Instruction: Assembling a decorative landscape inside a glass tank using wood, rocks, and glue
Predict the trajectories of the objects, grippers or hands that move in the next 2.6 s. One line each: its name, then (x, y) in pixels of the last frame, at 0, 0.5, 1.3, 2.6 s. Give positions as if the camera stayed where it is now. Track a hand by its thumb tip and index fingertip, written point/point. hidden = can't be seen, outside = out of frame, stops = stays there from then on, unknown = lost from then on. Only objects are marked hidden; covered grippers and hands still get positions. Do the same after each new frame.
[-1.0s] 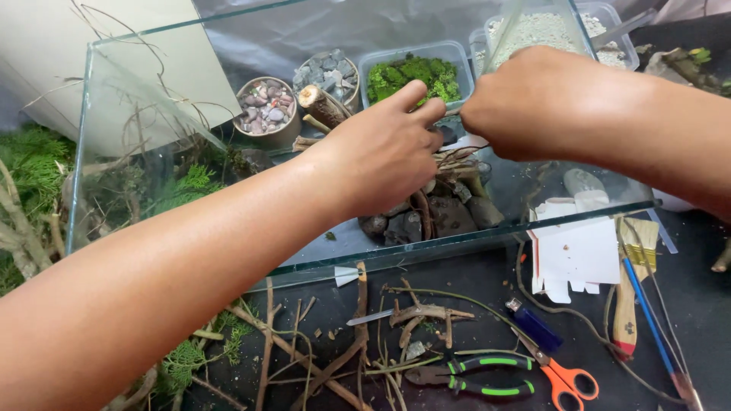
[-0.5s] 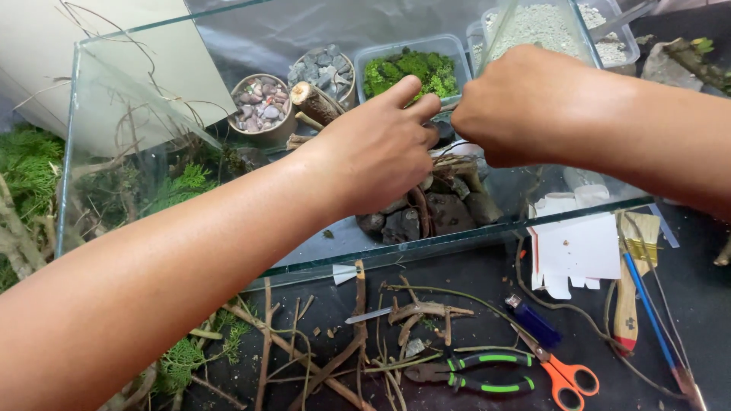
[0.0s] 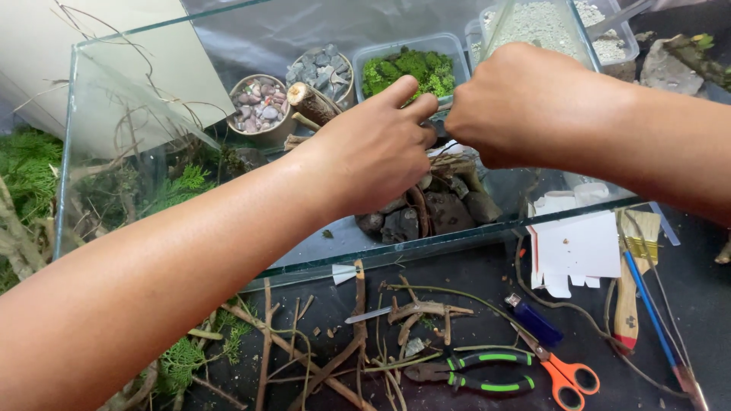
right hand: (493, 134)/(502, 136) (495, 130)/(504, 136) (503, 132)/(511, 136) (593, 279)/(579, 270)

